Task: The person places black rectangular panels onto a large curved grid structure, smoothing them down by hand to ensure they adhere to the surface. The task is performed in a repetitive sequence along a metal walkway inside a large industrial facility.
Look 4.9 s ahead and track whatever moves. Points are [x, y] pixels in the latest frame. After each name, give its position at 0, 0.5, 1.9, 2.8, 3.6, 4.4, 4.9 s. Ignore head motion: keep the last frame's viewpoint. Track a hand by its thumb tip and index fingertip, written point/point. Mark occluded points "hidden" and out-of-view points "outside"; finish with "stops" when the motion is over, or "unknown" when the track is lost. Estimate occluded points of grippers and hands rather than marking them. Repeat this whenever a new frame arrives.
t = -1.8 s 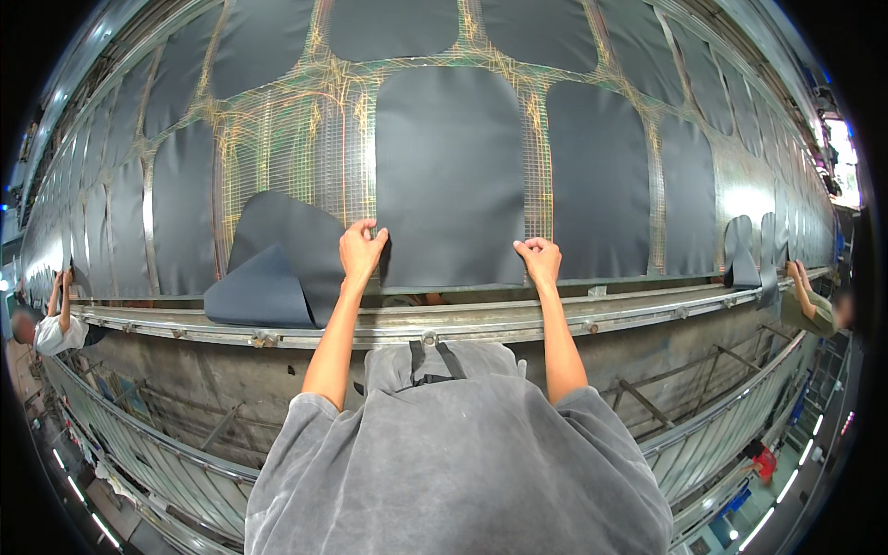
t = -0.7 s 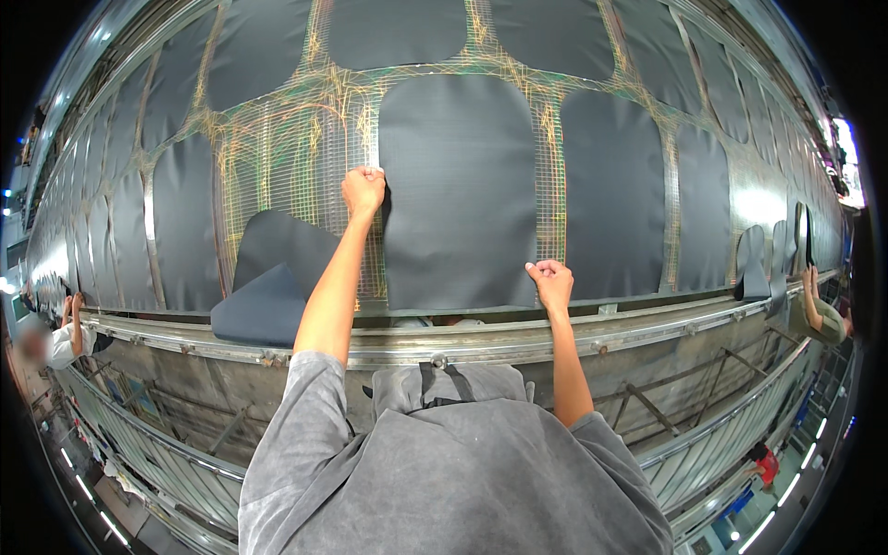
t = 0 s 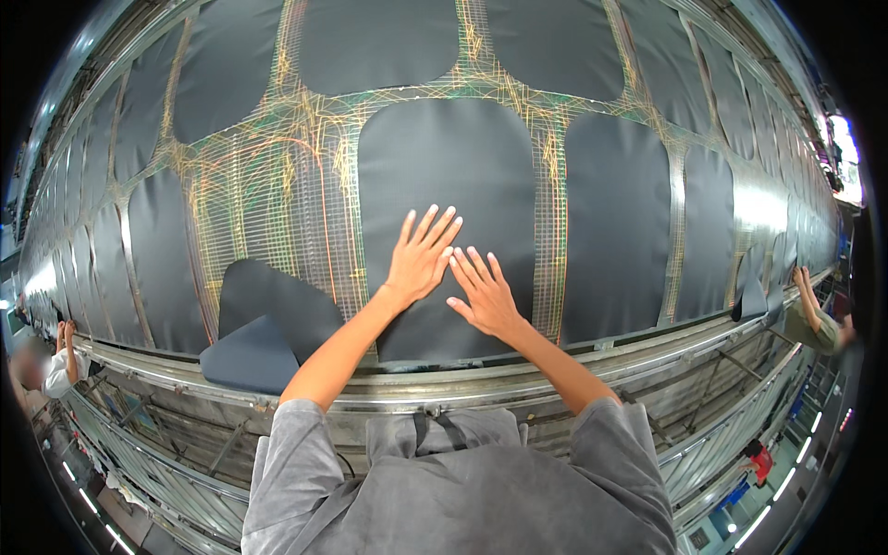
black rounded panel: [266, 323] [266, 323] [266, 323] [266, 323] [227, 405] [181, 283] [212, 207]
left hand: [452, 252]/[459, 221] [453, 142]/[442, 106] [447, 141]/[446, 109] [366, 354]/[360, 341] [219, 376]/[252, 379] [115, 263]/[124, 241] [163, 239]/[175, 234]
right hand: [452, 301]/[454, 261] [451, 163]/[449, 124] [449, 137]/[455, 99] [421, 342]/[424, 327] [273, 427]/[306, 439] [225, 203]/[283, 122] [301, 185]/[341, 160]

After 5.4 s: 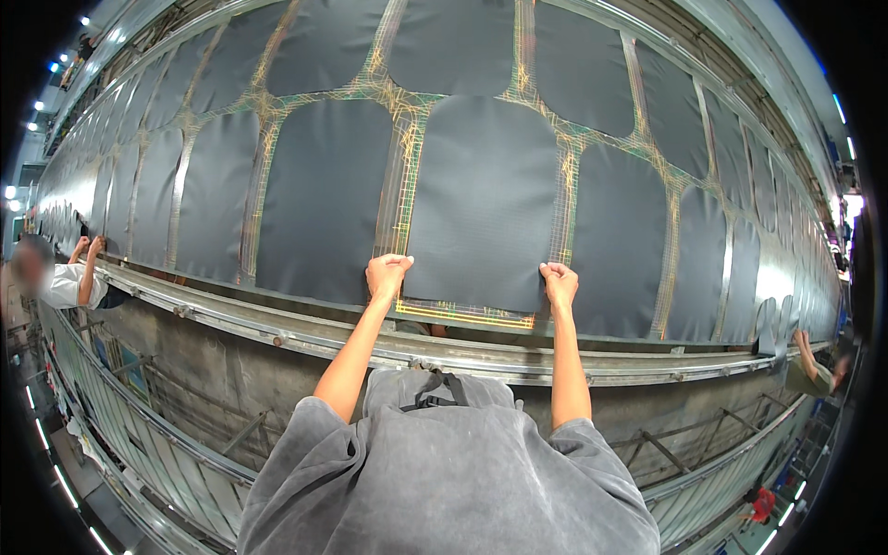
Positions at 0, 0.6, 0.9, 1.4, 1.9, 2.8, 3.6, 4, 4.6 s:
left hand: [411, 259]/[405, 260] [406, 268]/[397, 270] [407, 273]/[399, 274] [406, 276]/[397, 277] [405, 277]/[397, 277] [404, 276]/[394, 276] [405, 276]/[395, 277] [406, 277]/[393, 276] [478, 285]/[480, 253]
right hand: [543, 265]/[547, 266] [539, 275]/[543, 278] [539, 277]/[543, 280] [537, 280]/[542, 283] [537, 280]/[542, 283] [536, 281]/[540, 284] [537, 280]/[541, 283] [537, 278]/[550, 282] [477, 289]/[483, 260]

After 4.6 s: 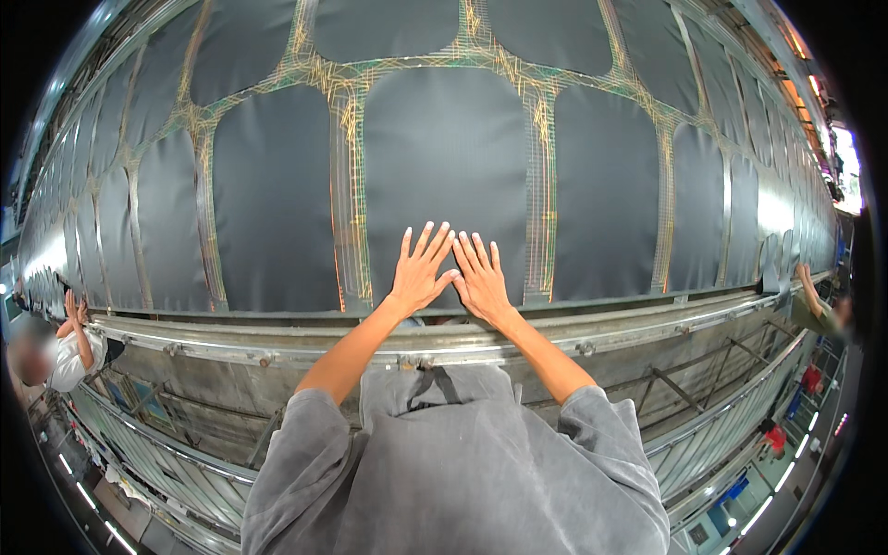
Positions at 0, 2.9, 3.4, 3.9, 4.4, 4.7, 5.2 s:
right hand: [455, 272]/[457, 239] [244, 400]/[246, 395] [180, 402]/[181, 399] [175, 352]/[182, 347] [147, 353]/[151, 347] [106, 369]/[109, 363] [114, 340]/[118, 334]

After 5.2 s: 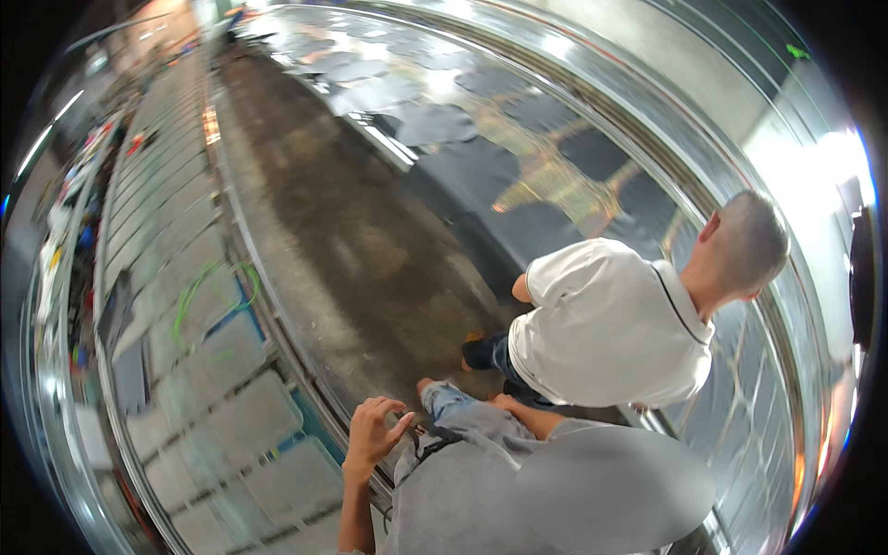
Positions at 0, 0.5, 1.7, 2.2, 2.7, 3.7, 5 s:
left hand: [411, 416]/[403, 409] [329, 287]/[329, 287] [277, 113]/[277, 118] [252, 82]/[254, 86] [252, 70]/[253, 73] [294, 62]/[293, 64] [304, 57]/[304, 59]
right hand: [481, 403]/[491, 404] [416, 316]/[425, 321] [319, 181]/[326, 188] [283, 96]/[285, 101] [303, 68]/[302, 71] [308, 48]/[308, 51] [316, 65]/[316, 68]

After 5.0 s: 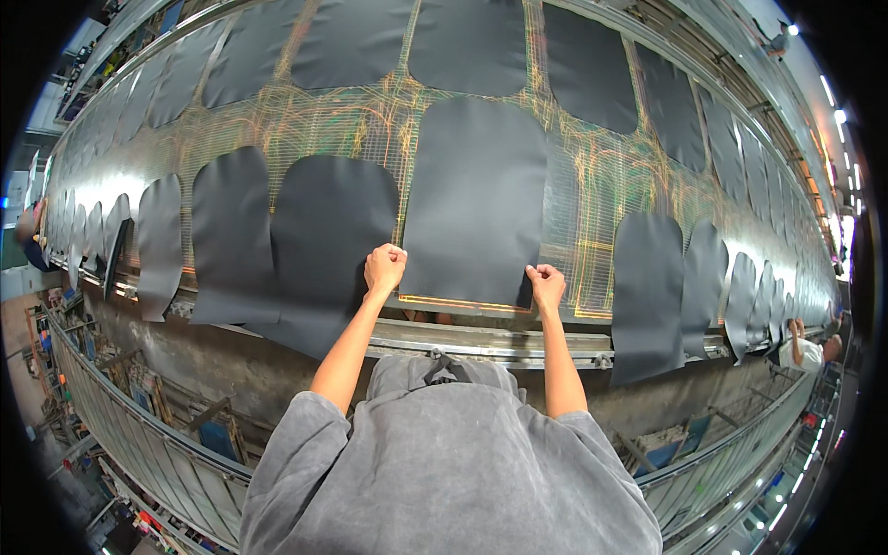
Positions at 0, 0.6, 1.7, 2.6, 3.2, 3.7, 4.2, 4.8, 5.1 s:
right hand: [529, 266]/[534, 272] [529, 269]/[535, 274] [528, 270]/[535, 276] [535, 231]/[540, 237] [538, 222]/[541, 228] [539, 221]/[542, 228] [541, 222]/[545, 228] [539, 222]/[543, 228] [537, 228]/[550, 231]

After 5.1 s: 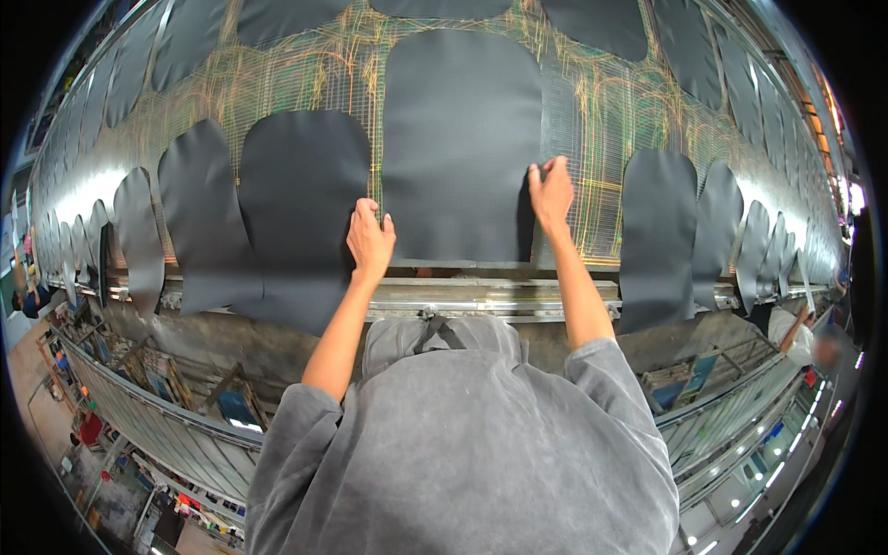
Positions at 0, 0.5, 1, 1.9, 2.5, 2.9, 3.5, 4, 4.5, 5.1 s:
black rounded panel: [301, 212] [301, 212] [301, 212] [301, 212] [310, 218] [256, 252] [219, 220] [216, 51] [297, 145] [300, 156]
black rounded panel: [203, 218] [203, 218] [203, 218] [203, 218] [229, 204] [194, 234] [171, 251] stops
left hand: [388, 216]/[376, 209] [469, 190]/[466, 152] [464, 67]/[459, 39] [362, 235]/[360, 230] [203, 260]/[197, 263] [160, 279]/[151, 278] [165, 260]/[187, 258] [111, 128]/[120, 123] [249, 214]/[249, 215] [250, 223]/[250, 223]
right hand: [534, 166]/[550, 168] [467, 191]/[472, 155] [469, 73]/[469, 46] [434, 264]/[439, 255] [361, 278]/[369, 278] [315, 302]/[320, 288] [177, 176]/[199, 182] outside [368, 193]/[377, 197] [370, 207]/[379, 211]

